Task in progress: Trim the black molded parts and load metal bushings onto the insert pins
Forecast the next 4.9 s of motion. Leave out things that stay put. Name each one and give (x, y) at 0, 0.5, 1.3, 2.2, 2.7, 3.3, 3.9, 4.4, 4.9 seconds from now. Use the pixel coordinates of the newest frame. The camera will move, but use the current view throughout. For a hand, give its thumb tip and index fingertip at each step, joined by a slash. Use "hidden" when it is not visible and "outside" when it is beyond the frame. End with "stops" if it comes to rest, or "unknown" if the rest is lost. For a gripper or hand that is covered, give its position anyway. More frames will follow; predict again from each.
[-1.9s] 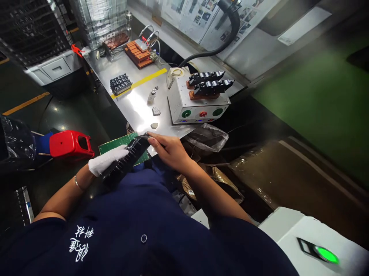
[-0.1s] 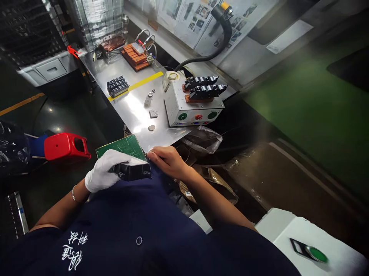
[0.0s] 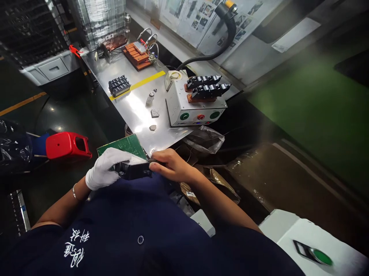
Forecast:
black molded plastic part: (133, 169) (127, 165) (126, 164) (121, 141) (122, 147) (123, 149) (119, 148) (123, 148) (124, 149)
slim trimming knife: (149, 159) (143, 162) (145, 159) (138, 147) (142, 142) (142, 146) (144, 161) (144, 157) (148, 158)
left hand: (127, 171)/(130, 161) (125, 167)/(130, 155) (126, 164)/(132, 153) (118, 140)/(119, 134) (119, 143)/(123, 139) (119, 145)/(124, 140) (121, 152)/(123, 142) (126, 151)/(127, 143) (127, 149)/(128, 140)
right hand: (147, 162)/(162, 167) (140, 179)/(149, 164) (138, 173)/(152, 162) (136, 145)/(136, 148) (144, 144)/(138, 147) (145, 148)/(143, 148) (145, 161)/(144, 163) (139, 170)/(152, 167) (141, 165)/(151, 164)

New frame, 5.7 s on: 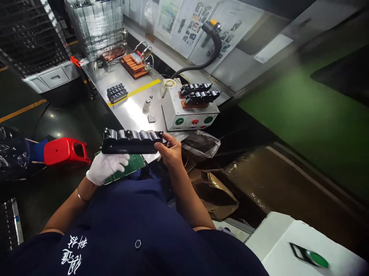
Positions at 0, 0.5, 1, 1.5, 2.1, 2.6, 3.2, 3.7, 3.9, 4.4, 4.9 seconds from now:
black molded plastic part: (133, 142) (117, 151) (122, 149) (122, 151) (126, 153) (129, 160) (115, 147) (121, 151) stops
slim trimming knife: (143, 152) (142, 147) (155, 145) (141, 155) (147, 150) (148, 160) (139, 145) (139, 150) stops
left hand: (122, 155)/(128, 153) (117, 149)/(126, 140) (120, 150)/(124, 139) (124, 152)/(127, 143) (123, 148)/(129, 140) (128, 154)/(134, 150) (117, 147)/(119, 136) (116, 147)/(122, 140) (117, 148)/(123, 142) (119, 148)/(125, 140) (120, 147)/(122, 139)
right hand: (152, 144)/(153, 136) (142, 148)/(137, 151) (153, 147)/(152, 151) (137, 165)/(146, 162) (146, 148)/(146, 153) (149, 160)/(159, 166) (140, 145)/(135, 149) (141, 149)/(135, 153) (142, 153)/(136, 153) (143, 153)/(137, 153) (142, 150)/(136, 151)

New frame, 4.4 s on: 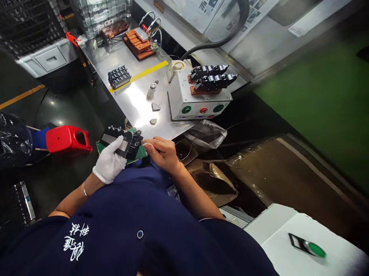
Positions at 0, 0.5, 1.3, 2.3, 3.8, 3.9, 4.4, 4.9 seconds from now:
black molded plastic part: (122, 143) (119, 142) (102, 135) (111, 136) (118, 139) (119, 140) (121, 141) (126, 148)
slim trimming knife: (144, 143) (143, 140) (138, 144) (156, 128) (143, 149) (142, 149) (143, 152) (145, 161)
left hand: (119, 138)/(126, 130) (121, 138)/(123, 129) (121, 140)/(111, 125) (123, 138)/(121, 130) (127, 142)/(130, 143) (127, 143)/(131, 142) (129, 146)/(132, 146) (124, 137)/(132, 138)
right hand: (145, 144)/(139, 144) (144, 141)/(138, 142) (140, 144)/(148, 157) (151, 133)/(148, 130) (142, 152)/(153, 158) (141, 151)/(152, 156) (142, 158)/(156, 162) (137, 162)/(132, 147)

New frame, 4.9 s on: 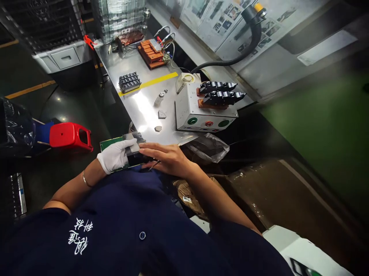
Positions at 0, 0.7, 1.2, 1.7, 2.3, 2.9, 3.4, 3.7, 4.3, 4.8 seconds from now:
black molded plastic part: (134, 150) (131, 161) (131, 160) (133, 161) (134, 158) (136, 159) (140, 159) (139, 158) (137, 156) (134, 158)
slim trimming knife: (153, 165) (148, 152) (145, 152) (143, 156) (145, 154) (150, 160) (152, 158) (150, 157) (152, 157) (167, 156)
left hand: (133, 139)/(141, 142) (138, 143)/(133, 153) (133, 138)/(131, 152) (135, 139)/(131, 152) (134, 135)/(131, 149) (138, 139)/(129, 153) (140, 138)/(132, 153) (138, 135)/(133, 150) (139, 128)/(134, 144) (138, 127)/(135, 142)
right hand: (145, 165)/(142, 150) (143, 153)/(140, 154) (146, 149)/(149, 159) (144, 154)/(155, 164) (146, 153)/(154, 163) (149, 168)/(155, 172) (143, 170)/(159, 168) (142, 166)/(155, 165) (152, 156)/(154, 164) (151, 151)/(151, 155)

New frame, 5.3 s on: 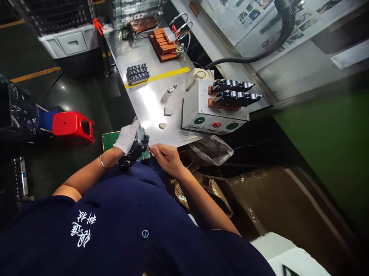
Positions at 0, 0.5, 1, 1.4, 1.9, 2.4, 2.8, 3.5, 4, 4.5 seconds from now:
black molded plastic part: (134, 150) (137, 149) (138, 145) (135, 150) (142, 155) (143, 154) (142, 153) (136, 125) (132, 131) (141, 129)
slim trimming knife: (150, 150) (170, 127) (160, 143) (153, 147) (154, 166) (157, 152) (156, 151) (161, 148) (152, 132) (166, 138)
left hand: (141, 117)/(137, 131) (151, 117)/(147, 126) (148, 120)/(142, 132) (145, 127)/(134, 138) (153, 132)/(139, 144) (153, 130)/(139, 142) (154, 131)/(141, 142) (144, 131)/(143, 124) (145, 138)/(143, 134) (146, 122)/(146, 119)
right hand: (148, 148)/(150, 152) (177, 124)/(169, 132) (168, 141)/(162, 148) (157, 149)/(156, 158) (161, 165)/(160, 177) (154, 171)/(161, 164) (152, 168)/(167, 167) (172, 131)/(156, 132) (155, 135)/(146, 139) (163, 137)/(158, 131)

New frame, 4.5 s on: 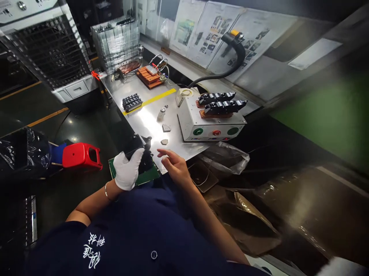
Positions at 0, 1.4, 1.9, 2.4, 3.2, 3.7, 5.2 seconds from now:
black molded plastic part: (138, 153) (176, 118) (175, 122) (172, 122) (161, 130) (157, 131) (145, 118)
slim trimming knife: (165, 158) (184, 155) (204, 143) (199, 152) (169, 156) stops
square gray wiping pad: (167, 128) (167, 128) (167, 128) (167, 128) (167, 128) (169, 110) (166, 127)
right hand: (160, 157)/(155, 152) (179, 145)/(180, 134) (197, 133)/(192, 145) (189, 140)/(182, 148) (166, 138)/(167, 136) (167, 114)/(167, 112) (165, 132)/(164, 128)

